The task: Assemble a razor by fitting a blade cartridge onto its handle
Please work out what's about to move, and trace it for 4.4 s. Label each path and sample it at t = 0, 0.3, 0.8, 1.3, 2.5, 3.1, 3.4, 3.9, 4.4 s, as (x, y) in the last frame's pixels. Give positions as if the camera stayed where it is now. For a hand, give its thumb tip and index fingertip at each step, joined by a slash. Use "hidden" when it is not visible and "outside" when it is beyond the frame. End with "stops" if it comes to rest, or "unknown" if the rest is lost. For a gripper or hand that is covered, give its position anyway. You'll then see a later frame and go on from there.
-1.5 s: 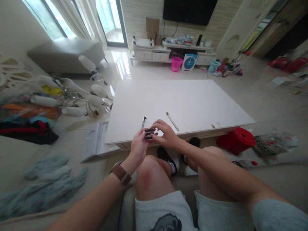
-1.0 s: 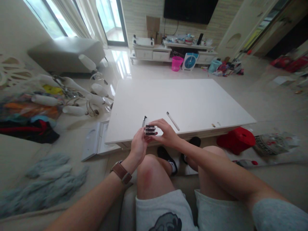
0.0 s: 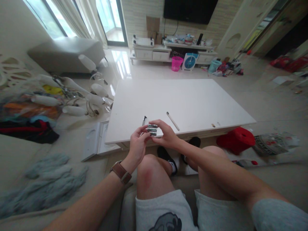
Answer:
right hand: (152, 136)/(149, 124) (153, 136)/(149, 124) (152, 137)/(149, 126) (152, 138)/(148, 128) (151, 140)/(145, 131) (151, 138)/(147, 129) (151, 139)/(147, 129) (151, 137)/(146, 125) (153, 136)/(150, 127)

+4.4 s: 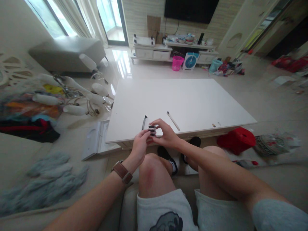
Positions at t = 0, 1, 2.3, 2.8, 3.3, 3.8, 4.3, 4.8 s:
set of dark razor cartridges: (152, 130) (152, 130) (151, 131) (151, 131) (152, 129) (131, 130) (114, 129) (115, 129)
left hand: (151, 131)/(152, 130) (147, 129)/(150, 130) (147, 130)/(149, 131) (147, 130)/(148, 132) (144, 130)/(145, 128) (167, 149)/(168, 127) (170, 156)/(172, 129) (172, 158)/(176, 133)
right hand: (153, 136)/(151, 126) (152, 136)/(150, 128) (152, 137)/(149, 128) (152, 136)/(149, 129) (152, 134)/(150, 126) (133, 133)/(132, 124) (116, 133)/(115, 124) (150, 120)/(148, 114)

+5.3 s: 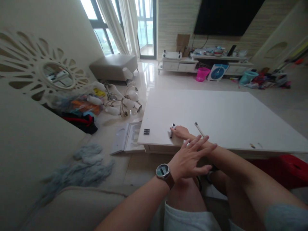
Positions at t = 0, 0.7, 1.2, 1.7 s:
left hand: (215, 171)/(217, 145) (193, 176)/(189, 173) (193, 168)/(183, 170) (192, 167)/(187, 167)
right hand: (170, 128)/(175, 133) (191, 138)/(191, 139) (189, 150)/(184, 136) (190, 146)/(185, 137)

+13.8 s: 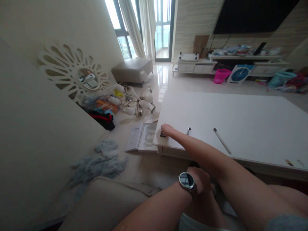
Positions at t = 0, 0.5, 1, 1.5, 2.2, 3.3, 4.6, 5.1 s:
silver and black razor handle: (188, 132) (188, 132) (188, 132) (188, 132) (192, 136) (216, 142) (224, 145) (225, 146)
single dark razor cartridge: hidden hidden (163, 131) (188, 125) (190, 130) (220, 134) (216, 141) (218, 141)
left hand: (213, 186)/(205, 182) (214, 187)/(206, 180) (214, 187)/(205, 180) (213, 186)/(205, 181) (209, 166)/(205, 167) (210, 144)/(211, 147) (215, 143)/(216, 153) (215, 143)/(214, 152)
right hand: (160, 133)/(162, 131) (164, 134)/(164, 132) (164, 132)/(165, 131) (190, 126)/(186, 126) (190, 134)/(189, 132) (220, 137)/(219, 132) (222, 143)/(224, 144) (225, 143)/(220, 142)

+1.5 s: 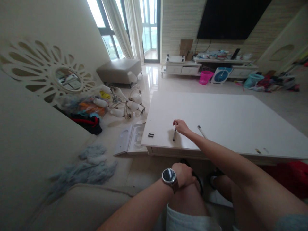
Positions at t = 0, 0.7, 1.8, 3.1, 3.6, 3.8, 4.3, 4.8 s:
silver and black razor handle: (174, 133) (177, 134) (193, 138) (198, 140) stops
single dark razor cartridge: (175, 124) (176, 128) (199, 130) (195, 137) stops
left hand: (196, 178)/(190, 175) (191, 161)/(188, 162) (190, 140)/(192, 143) (193, 139)/(195, 148) (193, 139)/(194, 147) stops
right hand: (176, 125)/(173, 125) (177, 132)/(176, 130) (198, 133)/(198, 128) (200, 138)/(201, 139) (201, 138)/(198, 137) (200, 139)/(198, 139) (200, 139)/(198, 137) (199, 138)/(195, 138)

